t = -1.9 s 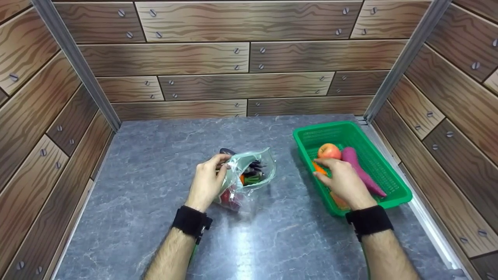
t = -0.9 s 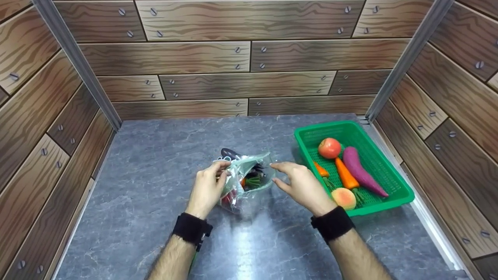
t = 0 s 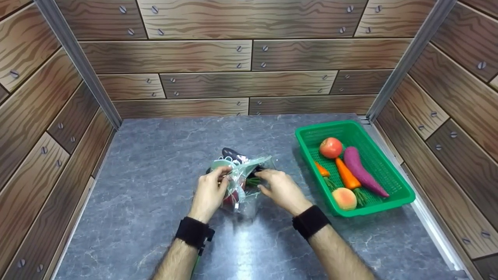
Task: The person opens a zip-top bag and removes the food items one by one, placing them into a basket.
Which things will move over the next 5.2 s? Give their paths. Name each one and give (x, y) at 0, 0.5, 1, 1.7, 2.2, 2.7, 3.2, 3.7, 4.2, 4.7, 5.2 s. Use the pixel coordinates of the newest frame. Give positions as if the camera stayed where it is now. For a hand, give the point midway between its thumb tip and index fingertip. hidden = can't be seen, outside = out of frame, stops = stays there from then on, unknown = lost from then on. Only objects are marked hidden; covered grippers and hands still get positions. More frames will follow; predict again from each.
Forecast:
large orange carrot with green top: hidden hidden hidden hidden hidden hidden (249, 184) (251, 176) (256, 172) (264, 166) (272, 161)
left hand: (239, 175) (239, 177) (239, 179) (240, 180) (241, 180) (242, 180) (241, 176) (239, 170) (239, 168) (237, 166) (236, 165)
right hand: (264, 183) (263, 184) (263, 187) (263, 192) (264, 196) (260, 194) (266, 182) (275, 175) (283, 168) (292, 161) (304, 156)

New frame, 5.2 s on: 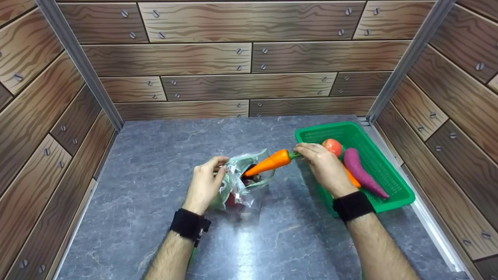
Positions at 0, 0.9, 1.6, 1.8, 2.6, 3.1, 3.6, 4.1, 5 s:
large orange carrot with green top: (272, 163) (295, 151) (313, 143) (318, 142) (329, 141) (333, 144) (331, 158) (330, 163) (325, 167)
right hand: (303, 158) (325, 151) (345, 146) (349, 146) (360, 151) (361, 154) (357, 163) (353, 168) (333, 155)

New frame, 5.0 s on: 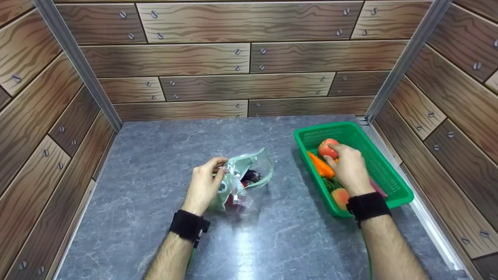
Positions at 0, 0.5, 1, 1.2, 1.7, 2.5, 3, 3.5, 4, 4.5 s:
left hand: (234, 167) (235, 170) (236, 172) (236, 173) stops
right hand: (332, 154) (312, 154) (296, 163) (288, 167) (272, 177) (261, 181) stops

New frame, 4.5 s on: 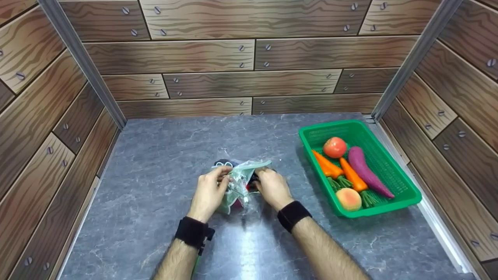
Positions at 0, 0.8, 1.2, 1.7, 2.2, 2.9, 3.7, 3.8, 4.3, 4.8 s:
long dark purple eggplant: hidden (254, 175) (258, 173) (263, 172) (267, 170) (277, 164) (297, 151) (300, 149) (316, 142) (328, 141)
right hand: (264, 183) (269, 180) (276, 178) (284, 175) (292, 173) (304, 167) (323, 157) (326, 156) (341, 149) (352, 151)

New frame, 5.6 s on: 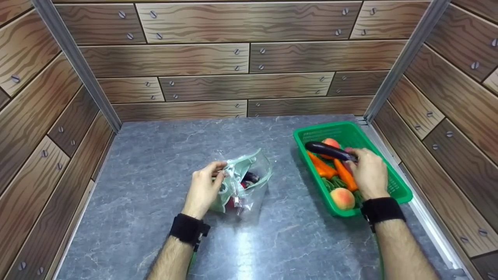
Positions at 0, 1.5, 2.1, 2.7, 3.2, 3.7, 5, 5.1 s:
long dark purple eggplant: (331, 151) (319, 157) stops
left hand: (234, 171) (234, 173) (234, 174) (233, 175) (234, 178) stops
right hand: (351, 159) (330, 164) (303, 164) (279, 172) (266, 178) (260, 183) (256, 193) (256, 193)

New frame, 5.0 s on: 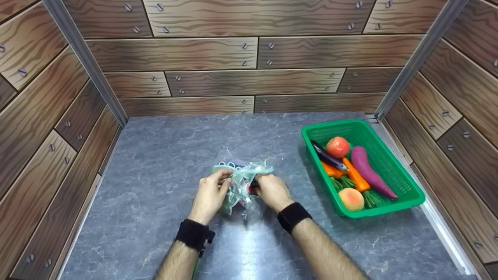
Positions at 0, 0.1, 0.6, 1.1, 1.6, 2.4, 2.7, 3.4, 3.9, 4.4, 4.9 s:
long dark purple eggplant: hidden hidden hidden hidden (255, 183) (261, 178) (264, 178) (270, 174) (279, 165) (287, 158) (301, 149)
left hand: (240, 179) (240, 179) (240, 179) (240, 179) (241, 179) (242, 177) (242, 177) (241, 174) (241, 171) (240, 166) (240, 165)
right hand: (262, 191) (262, 191) (264, 189) (269, 188) (272, 184) (285, 182) (291, 182) (302, 177) (311, 169) (319, 162) (333, 158)

